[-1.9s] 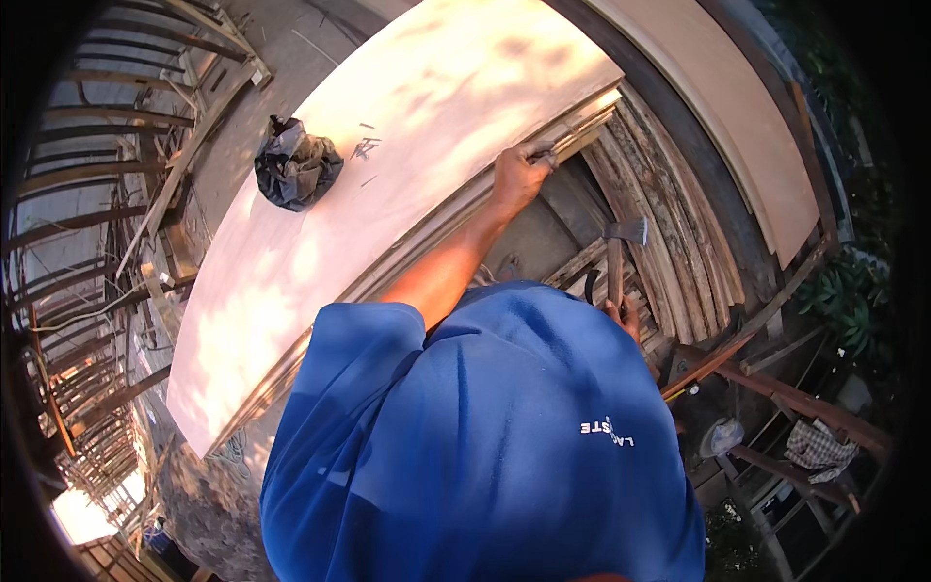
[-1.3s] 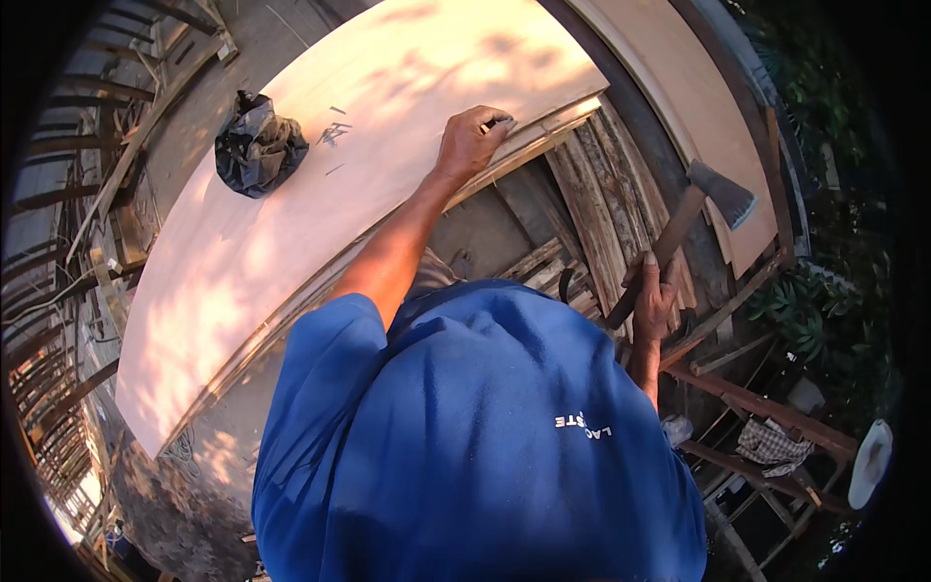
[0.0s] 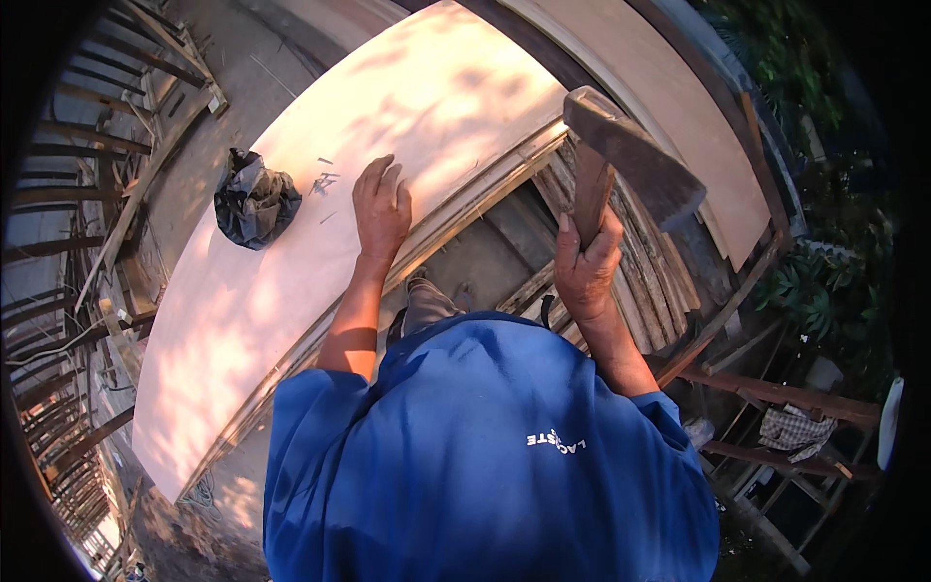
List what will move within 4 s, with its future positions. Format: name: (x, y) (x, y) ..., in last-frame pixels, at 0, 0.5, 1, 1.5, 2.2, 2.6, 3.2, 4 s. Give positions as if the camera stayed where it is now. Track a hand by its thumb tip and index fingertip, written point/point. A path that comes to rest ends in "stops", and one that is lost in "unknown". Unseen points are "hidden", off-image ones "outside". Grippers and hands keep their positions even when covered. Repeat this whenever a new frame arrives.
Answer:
hatchet with wooden handle: (596, 172) (540, 174) (498, 188) (501, 174) (512, 183) (453, 221) (452, 196) (425, 235)
small metal nail: (327, 217) (325, 223) (323, 228) (322, 223) (382, 239) (355, 246) (380, 235) hidden
left hand: (401, 186)/(399, 166) (332, 237)/(329, 217) (321, 244)/(323, 241) (315, 228)/(318, 223) (391, 237)/(388, 232) (361, 246)/(358, 233) (384, 235)/(385, 227) (326, 201)/(319, 178)
right hand: (563, 221)/(588, 201) (535, 221)/(553, 206) (519, 245)/(528, 227) (523, 226)/(537, 212) (526, 231)/(538, 219) (491, 264)/(502, 252) (484, 265)/(494, 246) (476, 278)/(479, 255)

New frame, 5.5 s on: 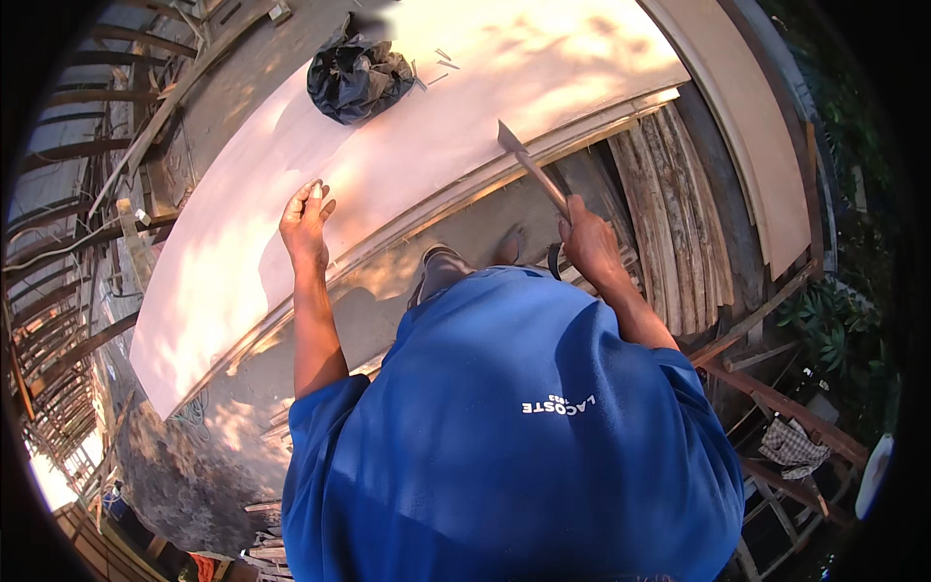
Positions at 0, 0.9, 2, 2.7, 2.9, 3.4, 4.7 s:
hatchet with wooden handle: (534, 170) (467, 186) (453, 212) (480, 211) (463, 192) (461, 204) (561, 84)
black plastic bag of nails: (358, 76) (358, 76) (373, 63) (378, 64) (373, 65) (355, 67) (355, 67)
small metal nail: (320, 183) (418, 179) hidden hidden hidden hidden hidden
small metal nail: hidden hidden hidden hidden hidden (329, 184) (409, 104)
left hand: (314, 188)/(315, 181) (418, 187)/(422, 180) (355, 69)/(365, 56) (362, 74)/(372, 68) (346, 65)/(353, 52) (323, 195)/(322, 172) (421, 115)/(417, 112)
right hand: (570, 207)/(580, 191) (468, 261)/(487, 244) (477, 271)/(492, 260) (467, 252)/(487, 242) (482, 256)/(502, 253) (486, 259)/(503, 254) (596, 128)/(603, 127)

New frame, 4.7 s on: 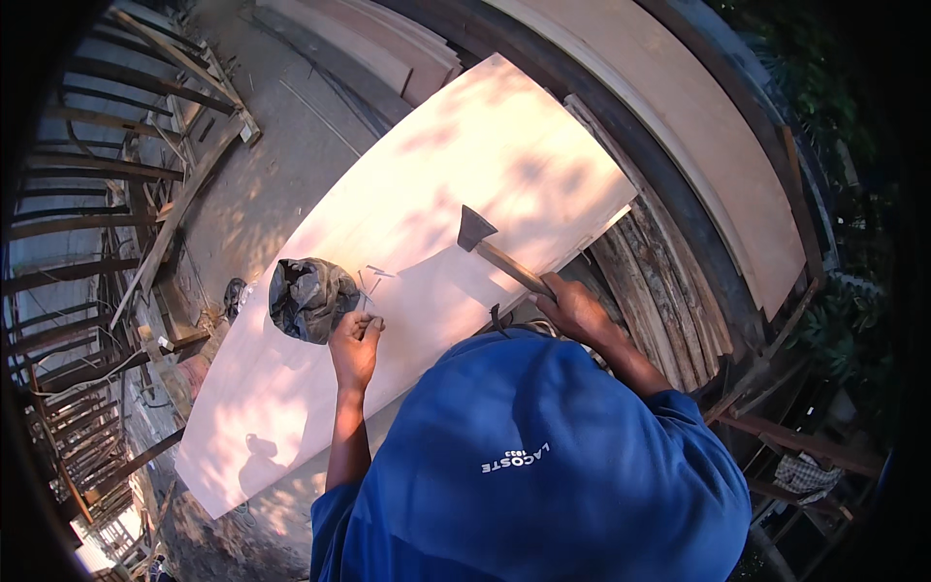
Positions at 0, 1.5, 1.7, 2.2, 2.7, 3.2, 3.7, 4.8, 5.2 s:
hatchet with wooden handle: (498, 256) (456, 108) (478, 47) (451, 91) (450, 124) (444, 105) (457, 187) (357, 164) (372, 152)
small metal nail: hidden hidden hidden hidden (380, 287) (367, 256) (361, 165) hidden hidden
left hand: (377, 320)/(374, 315) (416, 219)/(395, 194) (416, 293)/(394, 268) (394, 292)/(389, 288) (387, 304)/(385, 293) (364, 266)/(362, 251) (360, 166)/(358, 159) (388, 293)/(385, 273) (393, 298)/(391, 291)
right hand: (535, 300)/(545, 290) (488, 147)/(499, 140) (483, 122)/(492, 87) (486, 142)/(493, 109) (484, 160)/(489, 142) (472, 160)/(482, 143) (471, 232)/(485, 230) (386, 204)/(400, 190) (402, 203)/(417, 190)

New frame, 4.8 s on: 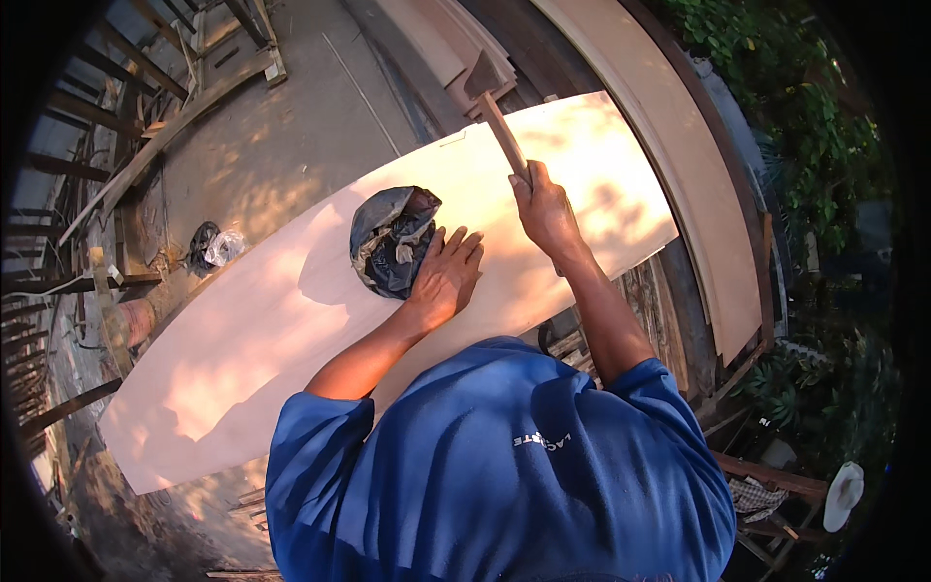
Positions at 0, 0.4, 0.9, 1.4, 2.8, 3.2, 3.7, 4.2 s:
hatchet with wooden handle: (499, 128) (518, 125) (539, 115) (503, 152) (433, 135) (432, 131) (487, 94) (431, 170)
small metal nail: hidden hidden (456, 257) (346, 164) (391, 167) hidden hidden hidden
left hand: (477, 262)/(480, 242) (471, 270)/(473, 262) (440, 258)/(438, 234) (348, 168)/(347, 166) (391, 166)/(392, 159) (348, 191)/(340, 197) (346, 185)/(340, 198) (343, 178)/(338, 191)
right hand: (516, 177)/(528, 170) (530, 182)/(542, 176) (522, 174)/(537, 165) (516, 196)/(528, 193) (461, 193)/(475, 187) (462, 188)/(478, 183) (462, 176)/(475, 169) (468, 201)/(481, 192)

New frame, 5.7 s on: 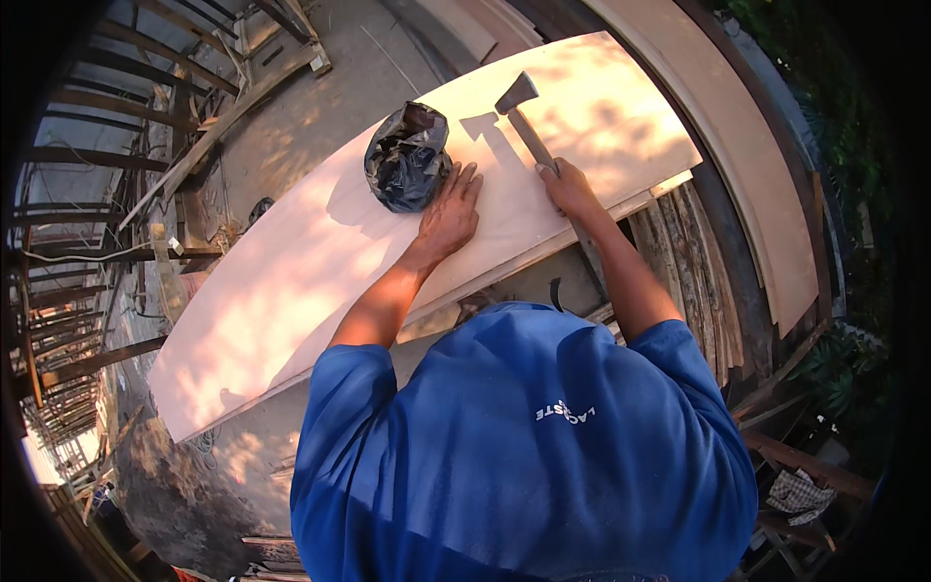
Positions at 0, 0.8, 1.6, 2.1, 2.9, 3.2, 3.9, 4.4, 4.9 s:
hatchet with wooden handle: (527, 134) (539, 137) (534, 134) (542, 134) (543, 136) (550, 133) stops
left hand: (478, 206)/(477, 177) (461, 240)/(454, 213) (391, 170)/(394, 157) (399, 193)/(410, 179) (309, 273)/(303, 268) (391, 185)/(396, 178) (346, 197)/(344, 193) (368, 241)/(354, 225) (297, 266)/(280, 256)
right hand: (540, 166)/(548, 177) (541, 160)/(547, 174) (541, 158)/(545, 173) (544, 157)/(550, 173) (543, 158)/(550, 173) (549, 156)/(556, 171) (551, 156)/(555, 172) stops

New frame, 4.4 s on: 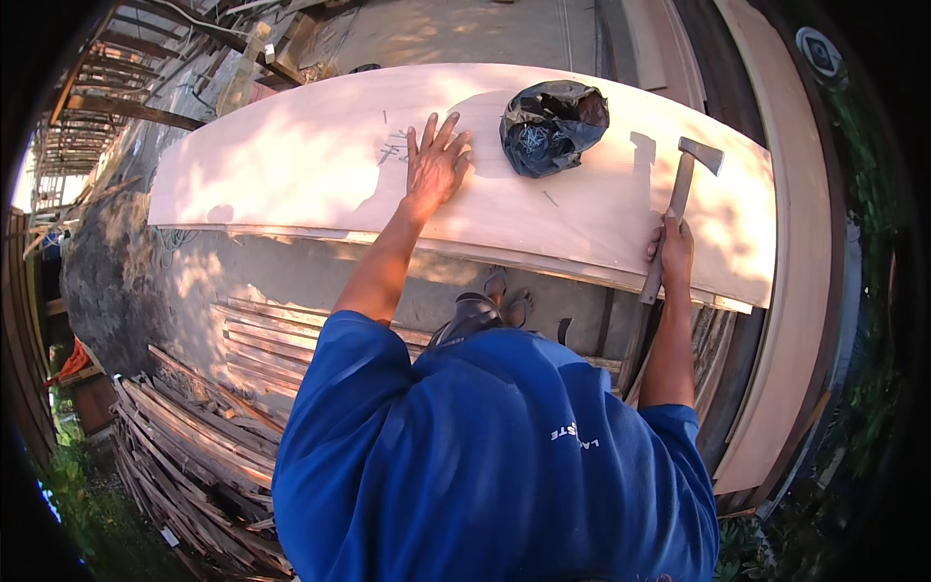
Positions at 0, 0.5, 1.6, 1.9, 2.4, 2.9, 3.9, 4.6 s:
hatchet with wooden handle: (681, 192) (681, 192) (456, 166) (453, 168) (395, 42) outside (384, 52) (397, 119)
small metal nail: hidden hidden (372, 78) (395, 69) (400, 73) hidden hidden hidden
small metal nail: hidden hidden hidden hidden hidden hidden (355, 114) (339, 77)
left hand: (463, 156)/(461, 135) (380, 134)/(369, 114) (373, 79)/(377, 77) (396, 69)/(400, 67) (401, 73)/(406, 72) (379, 91)/(384, 74) (349, 113)/(354, 104) (338, 77)/(343, 74)
right hand: (670, 210)/(664, 225) (670, 213)/(663, 225) (445, 207)/(462, 212) (440, 205)/(456, 215) (389, 97)/(410, 87) (377, 53)/(400, 40) (391, 92)/(411, 83) (388, 150)/(403, 154)

